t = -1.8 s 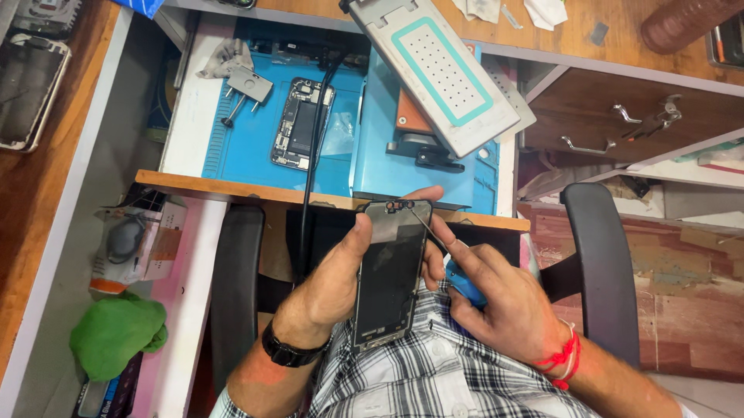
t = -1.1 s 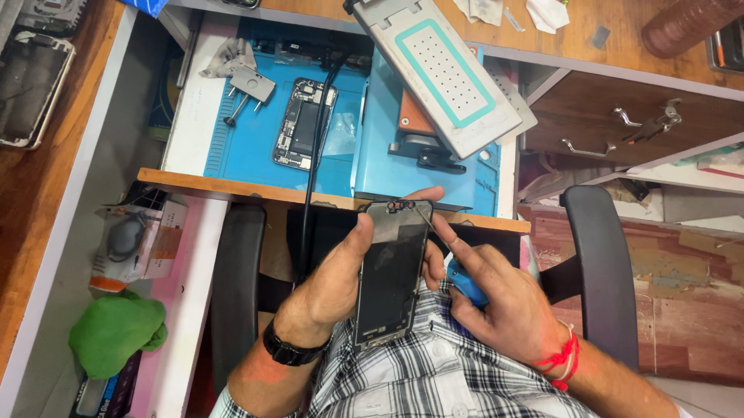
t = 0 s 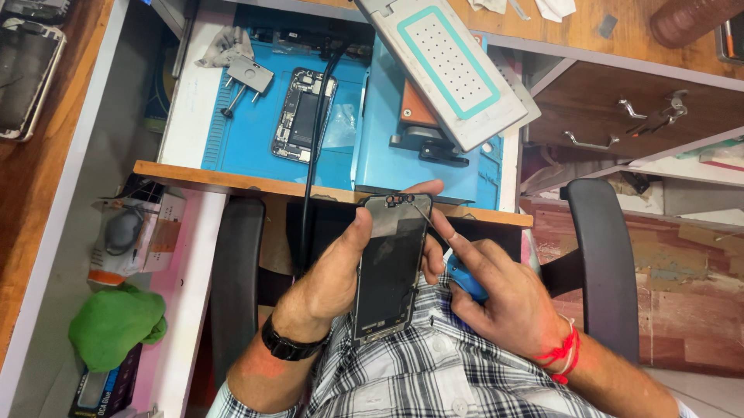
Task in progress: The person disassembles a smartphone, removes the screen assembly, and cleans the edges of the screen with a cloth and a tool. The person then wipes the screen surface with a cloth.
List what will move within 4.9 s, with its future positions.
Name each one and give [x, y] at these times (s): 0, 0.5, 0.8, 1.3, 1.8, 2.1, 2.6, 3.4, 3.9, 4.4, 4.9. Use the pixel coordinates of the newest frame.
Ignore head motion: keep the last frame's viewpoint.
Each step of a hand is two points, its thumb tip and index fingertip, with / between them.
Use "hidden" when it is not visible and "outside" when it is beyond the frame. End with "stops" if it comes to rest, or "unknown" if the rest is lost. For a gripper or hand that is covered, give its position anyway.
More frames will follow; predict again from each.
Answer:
blue rotary glue remover tool: [465, 278] [465, 277] [465, 275] [464, 275] [465, 275] [464, 275] [466, 275] [466, 274] [467, 275] [468, 274] [477, 268]
left hand: [353, 203]/[439, 186] [354, 202]/[439, 184] [354, 203]/[439, 185] [354, 204]/[438, 184] [354, 205]/[437, 183] [355, 206]/[436, 184] [358, 210]/[434, 185] [352, 203]/[433, 181] [351, 204]/[431, 191] [351, 203]/[431, 196] [351, 195]/[432, 203]

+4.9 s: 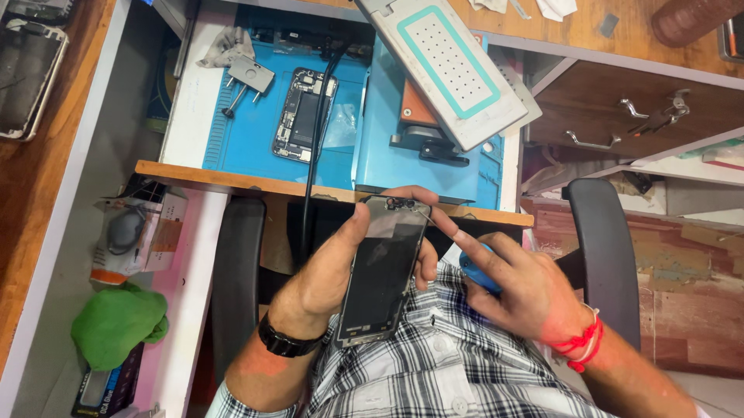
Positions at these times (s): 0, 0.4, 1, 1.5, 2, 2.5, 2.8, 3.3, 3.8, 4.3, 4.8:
black phone screen assembly: [382, 269] [371, 268] [367, 267] [365, 269] [372, 270] [376, 269] stops
blue rotary glue remover tool: [480, 268] [492, 264] [497, 265] [497, 266] [491, 279] [487, 278] stops
left hand: [352, 197]/[434, 204] [365, 188]/[436, 207] [380, 188]/[442, 223] [382, 190]/[442, 228] [385, 191]/[446, 222] [377, 191]/[443, 209] [381, 195]/[444, 213] [375, 193]/[442, 203] [377, 193]/[444, 207] [380, 195]/[446, 208] [374, 193]/[441, 204]
right hand: [472, 290]/[459, 227] [486, 288]/[462, 231] [495, 292]/[466, 238] [496, 293]/[465, 241] [486, 303]/[466, 239] [484, 301]/[459, 236] stops

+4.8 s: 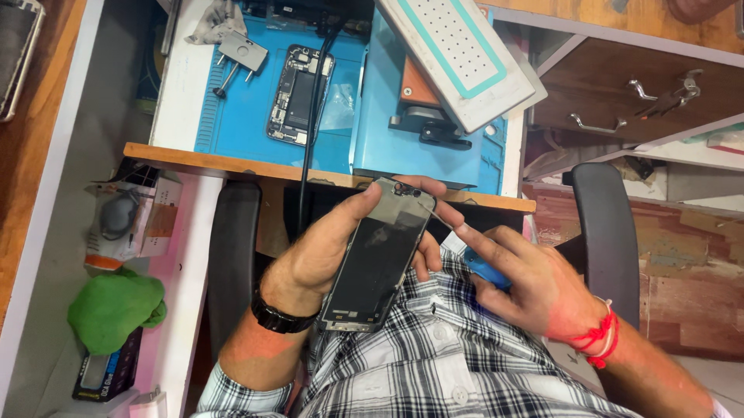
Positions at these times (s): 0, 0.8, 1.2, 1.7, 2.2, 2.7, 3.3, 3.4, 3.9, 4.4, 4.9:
black phone screen assembly: [378, 254] [375, 253] [377, 254] [375, 256] [375, 245] [375, 217] [386, 249] [385, 249] [387, 247] [388, 249] [347, 246]
blue rotary glue remover tool: [486, 267] [483, 266] [485, 266] [486, 265] [491, 267] [466, 276] [443, 282] [442, 282] [443, 283] [453, 292] [585, 202]
left hand: [371, 178]/[441, 190] [367, 176]/[436, 186] [370, 178]/[441, 189] [369, 178]/[437, 188] [370, 185]/[420, 167] [411, 205]/[414, 192] [395, 196]/[397, 195] [394, 196]/[396, 195] [392, 194]/[395, 190] [391, 201]/[394, 200] [319, 182]/[334, 196]
right hand: [480, 288]/[459, 224] [481, 290]/[458, 226] [479, 288]/[460, 224] [479, 284]/[463, 221] [476, 286]/[471, 217] [453, 298]/[449, 220] [430, 303]/[427, 221] [431, 304]/[427, 221] [434, 304]/[429, 223] [438, 311]/[429, 236] [564, 192]/[580, 117]

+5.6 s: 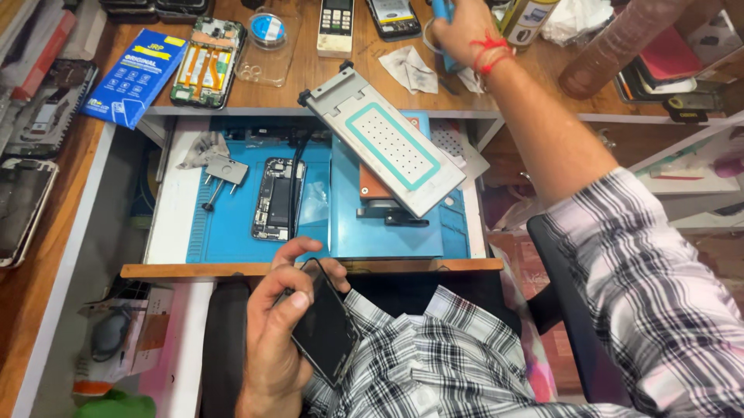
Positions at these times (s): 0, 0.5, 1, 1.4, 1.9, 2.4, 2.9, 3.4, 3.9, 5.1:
black phone screen assembly: [323, 323] [326, 329] [357, 311] [418, 298] [402, 300] [368, 310] [404, 294] [396, 293] [386, 287] [394, 284]
blue rotary glue remover tool: [444, 14] [442, 24] [454, 37] stops
small white cleaning cloth: hidden hidden [452, 149] [452, 149] [464, 151] [476, 153] [453, 252] [440, 251] [427, 245] [430, 250]
clear brownish plastic bottle: [616, 42] [616, 42] [616, 42] [616, 42] [616, 42] [616, 42] [616, 42] [616, 42] [593, 51] [485, 142]
left hand: [307, 292]/[310, 302] [320, 282]/[330, 311] [399, 305]/[400, 296] [450, 330]/[456, 319] [438, 328]/[426, 316] [407, 301]/[408, 288] [444, 296]/[435, 273] [438, 300]/[428, 250] [422, 296]/[416, 240] [430, 305]/[429, 242]
right hand: [438, 22]/[450, 10] [459, 9]/[470, 7] [576, 148]/[573, 138] [546, 193]/[540, 181] [463, 167]/[453, 153] [485, 155]/[482, 150] [469, 253]/[463, 248] [472, 220]/[467, 209] [587, 35]/[641, 3] [498, 133]/[477, 122]

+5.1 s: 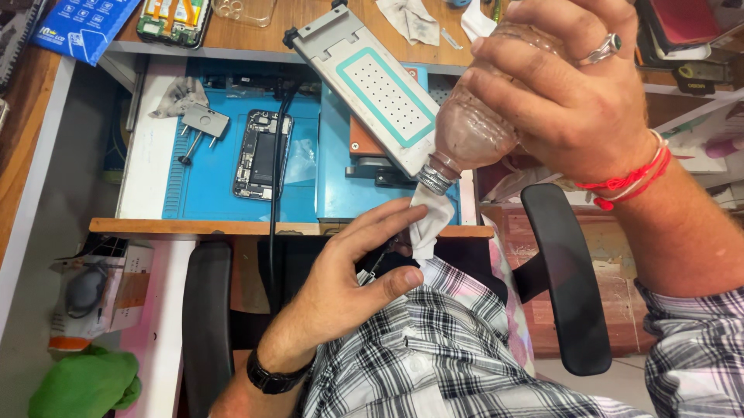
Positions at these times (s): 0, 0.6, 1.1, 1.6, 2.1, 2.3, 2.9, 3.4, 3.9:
black phone screen assembly: [384, 258] [384, 260] [388, 266] [397, 262] [398, 262] [375, 277] [374, 287] [373, 289] [375, 293]
small white cleaning cloth: [429, 221] [433, 222] [444, 219] [455, 218] [453, 220] [476, 197] [377, 232] [378, 227] [377, 235]
clear brownish plastic bottle: [500, 99] [503, 97] [583, 33] [607, 9] stops
left hand: [422, 280]/[422, 214] [425, 282]/[425, 214] [434, 295]/[431, 215] [437, 293]/[435, 211] [439, 291]/[441, 208] [340, 211]/[412, 188] [315, 194]/[388, 196] [317, 201]/[392, 203] [320, 201]/[393, 203]
right hand: [507, 96]/[486, 80] [508, 91]/[488, 77] [546, 57]/[568, 25] unknown

